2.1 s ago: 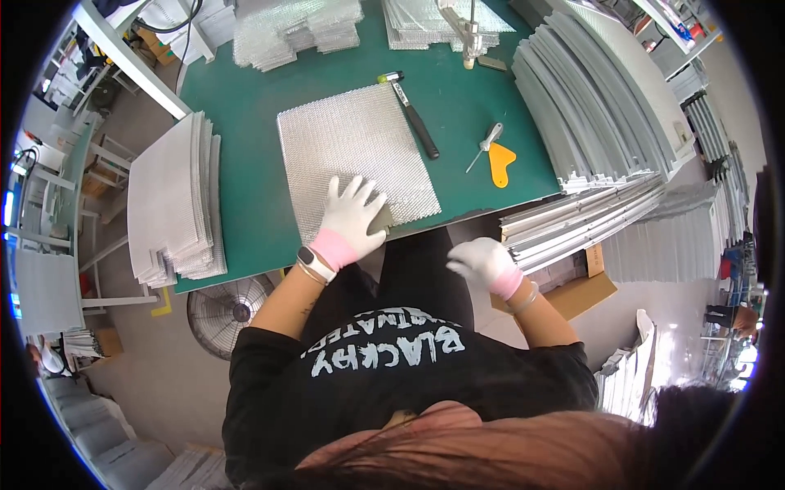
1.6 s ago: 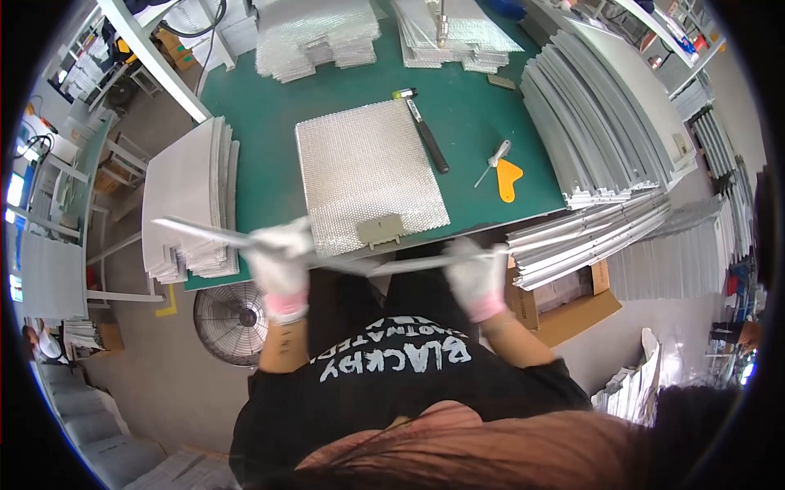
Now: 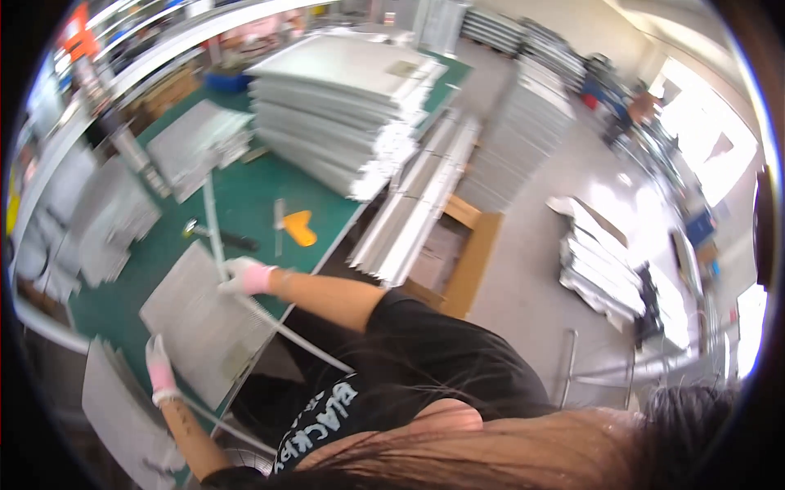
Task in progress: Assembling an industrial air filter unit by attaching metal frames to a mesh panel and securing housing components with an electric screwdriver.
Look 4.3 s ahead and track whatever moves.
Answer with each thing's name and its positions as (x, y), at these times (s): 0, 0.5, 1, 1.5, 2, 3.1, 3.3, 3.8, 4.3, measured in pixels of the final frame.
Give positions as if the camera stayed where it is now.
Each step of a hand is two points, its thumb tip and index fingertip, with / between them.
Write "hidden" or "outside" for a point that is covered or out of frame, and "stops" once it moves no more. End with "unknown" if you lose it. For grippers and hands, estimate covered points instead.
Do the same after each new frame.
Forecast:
silver mesh filter panel: (206, 321) (210, 320) (180, 305) (175, 311) (178, 320) (144, 314) (130, 340) (47, 242) (88, 248)
bendable metal frame strip: (245, 300) (266, 322) (269, 305) (264, 306) (277, 304) (287, 316) (286, 334) (217, 268) (221, 280)
left hand: (164, 331)/(155, 325) (267, 347)/(273, 337) (239, 297)/(237, 287) (229, 291)/(231, 284) (233, 301)/(242, 288) (192, 406)/(157, 397) (200, 442)/(187, 430) (104, 370)/(96, 360) (146, 367)/(136, 361)
right hand: (228, 284)/(235, 277) (255, 319)/(254, 309) (267, 318)/(254, 295) (267, 315)/(254, 294) (236, 288)/(233, 282) (251, 290)/(247, 287) (251, 308)/(244, 303) (174, 235)/(187, 234) (207, 260)/(194, 250)

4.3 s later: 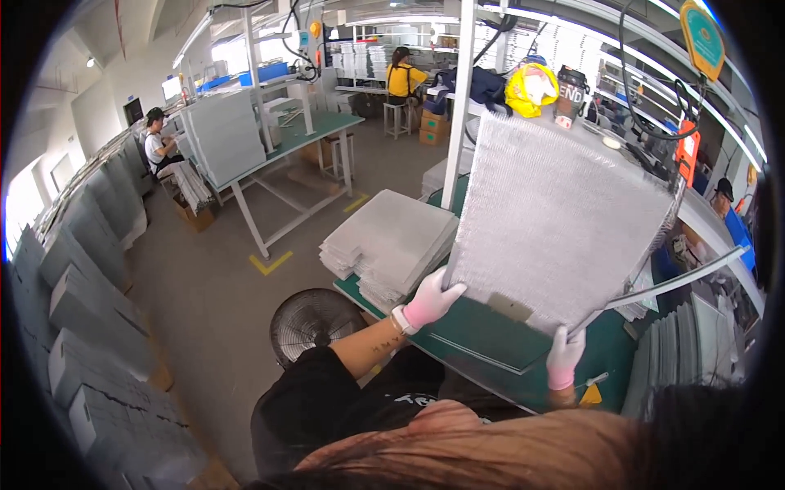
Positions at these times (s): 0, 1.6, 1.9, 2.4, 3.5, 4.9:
silver mesh filter panel: (554, 223) (503, 313) (505, 310) (509, 309) (517, 310) (456, 406)
bendable metal frame strip: (552, 349) (572, 347) (572, 344) (572, 338) (585, 326) (531, 404)
left hand: (463, 285)/(462, 273) (458, 341)/(430, 310) (458, 340)/(428, 308) (444, 281)/(452, 254) (461, 284)/(459, 282) (485, 372)/(498, 369)
right hand: (561, 330)/(565, 316) (502, 356)/(541, 354) (501, 355)/(539, 355) (565, 340)/(570, 323) (583, 327)/(585, 322) (525, 448)/(529, 441)

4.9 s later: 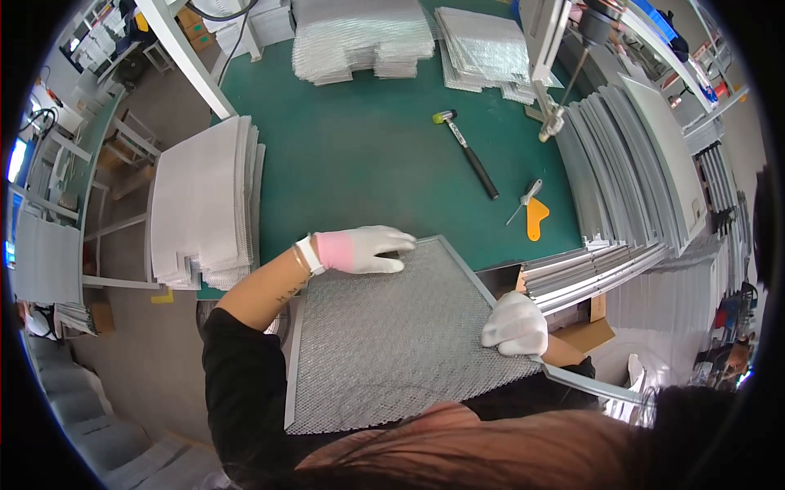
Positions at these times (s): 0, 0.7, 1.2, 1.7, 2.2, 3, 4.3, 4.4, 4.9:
silver mesh filter panel: (399, 341) (368, 217) (388, 291) (398, 331) (401, 330) (398, 329) (370, 210) (362, 206) (356, 223)
bendable metal frame strip: (476, 284) (491, 192) (474, 242) (476, 270) (479, 273) (484, 274) (488, 193) (482, 179) (465, 221)
left hand: (400, 270)/(411, 247) (257, 254)/(253, 239) (272, 366)/(290, 340) (346, 347)/(382, 295) (368, 307)/(383, 264) (393, 241)/(397, 236) (257, 242)/(252, 227) (253, 233)/(249, 218) (262, 223)/(256, 214)
right hand: (504, 354)/(504, 345) (478, 170)/(463, 165) (516, 281)/(510, 278) (509, 345)/(505, 334) (506, 345)/(504, 334) (512, 347)/(508, 328) (470, 172)/(480, 142) (462, 160)/(532, 113) (486, 173)/(475, 153)

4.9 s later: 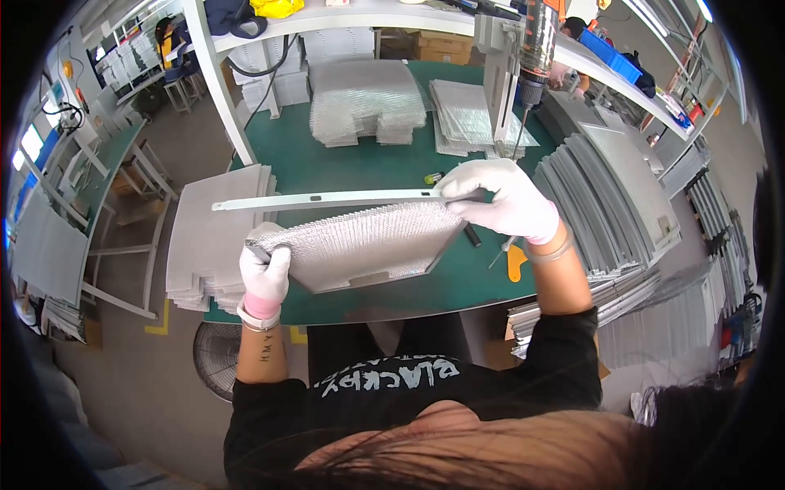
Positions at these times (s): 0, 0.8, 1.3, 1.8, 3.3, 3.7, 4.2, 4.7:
silver mesh filter panel: (362, 245) (351, 256) (349, 248) (347, 242) (387, 222) (332, 235) (334, 226) (340, 224)
bendable metal frame strip: (444, 245) (439, 259) (438, 253) (435, 253) (432, 211) (331, 214) (336, 199) (343, 191)
mallet with yellow tip and black handle: (464, 225) (464, 225) (464, 225) (464, 225) (464, 225) (464, 225) (473, 216) (504, 234)
left hand: (285, 245)/(280, 238) (296, 230)/(285, 223) (289, 208)/(256, 193) (274, 204)/(257, 184) (389, 189)/(407, 180) (436, 253)/(447, 219) (448, 232)/(435, 200) (449, 226)/(438, 192)
right hand: (458, 207)/(449, 192) (393, 220)/(354, 212) (371, 210)/(320, 192) (369, 203)/(320, 184) (298, 418)/(250, 383) (470, 239)/(475, 238) (493, 250)/(486, 229) (544, 283)/(543, 239)

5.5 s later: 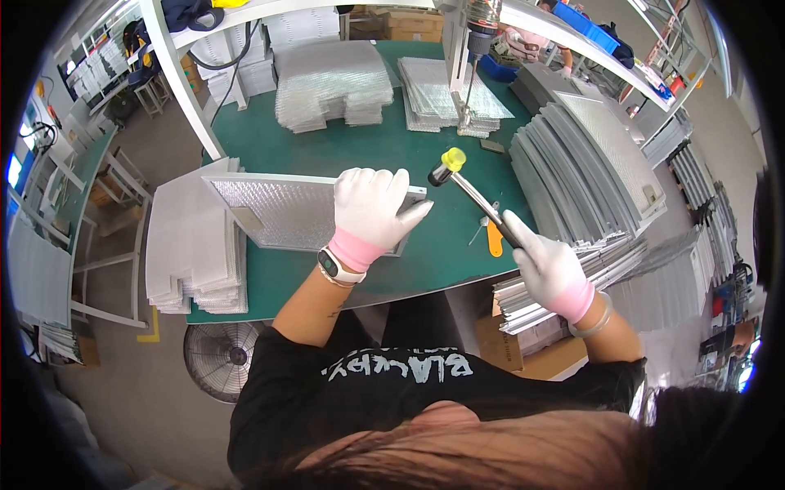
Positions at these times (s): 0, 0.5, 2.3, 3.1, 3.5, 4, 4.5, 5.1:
silver mesh filter panel: (304, 214) (305, 218) (303, 208) (305, 213) (302, 217) (307, 208) (303, 202) (293, 198)
bendable metal frame strip: (304, 180) (304, 189) (302, 174) (305, 183) (301, 186) (306, 176) (297, 167) (265, 156)
mallet with yellow tip and black handle: (481, 202) (450, 213) stops
orange electric screwdriver with gray screw feeder: (473, 34) (473, 34) (478, 52) (473, 92) (490, 68) (447, 53) (429, 62) (400, 77)
left hand: (423, 206)/(405, 179) (426, 206)/(406, 219) (417, 202)/(411, 182) (421, 214)/(409, 191) (424, 219)/(414, 187) (424, 194)/(421, 187) (428, 196)/(426, 182) (431, 200)/(427, 184)
right hand: (520, 255)/(511, 212) (496, 126)/(524, 95) outside (526, 58)/(490, 32) (557, 13)/outside outside/(469, 5) (469, 14)/(432, 29) (433, 32)/(363, 28)

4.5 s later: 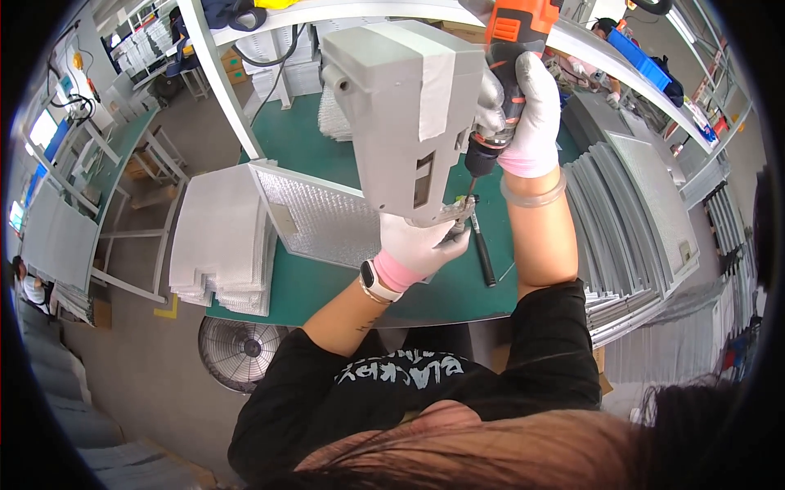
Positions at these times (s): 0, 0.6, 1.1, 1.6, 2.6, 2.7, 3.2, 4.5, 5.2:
silver mesh filter panel: (334, 223) (324, 216) (341, 215) (329, 243) (425, 346) (430, 350) (435, 353) (395, 299) (382, 253)
bendable metal frame strip: (331, 186) (299, 170) (337, 179) (322, 238) (454, 322) (455, 329) (459, 331) (465, 288) (421, 209)
orange electric screwdriver with gray screw feeder: (478, 98) (450, 110) (517, 114) (538, 84) (482, 187) (488, 195) (468, 216) (530, 94) (530, 85)
left hand: (462, 232)/(462, 217) (465, 236)/(462, 219) (455, 237)/(441, 229) (433, 318)/(415, 311) (413, 328)/(406, 324) (419, 334)/(407, 331) (423, 338)/(411, 331) (381, 248)/(365, 248) (378, 256)/(373, 232)
right hand: (527, 52)/(484, 62) (486, 69)/(409, 51) (512, 88)/(407, 67) (595, 50)/(557, 21) (526, 171)/(482, 107) (525, 194)/(487, 122) (489, 237)/(460, 166) (616, 82)/(611, 38) (489, 254)/(492, 234)

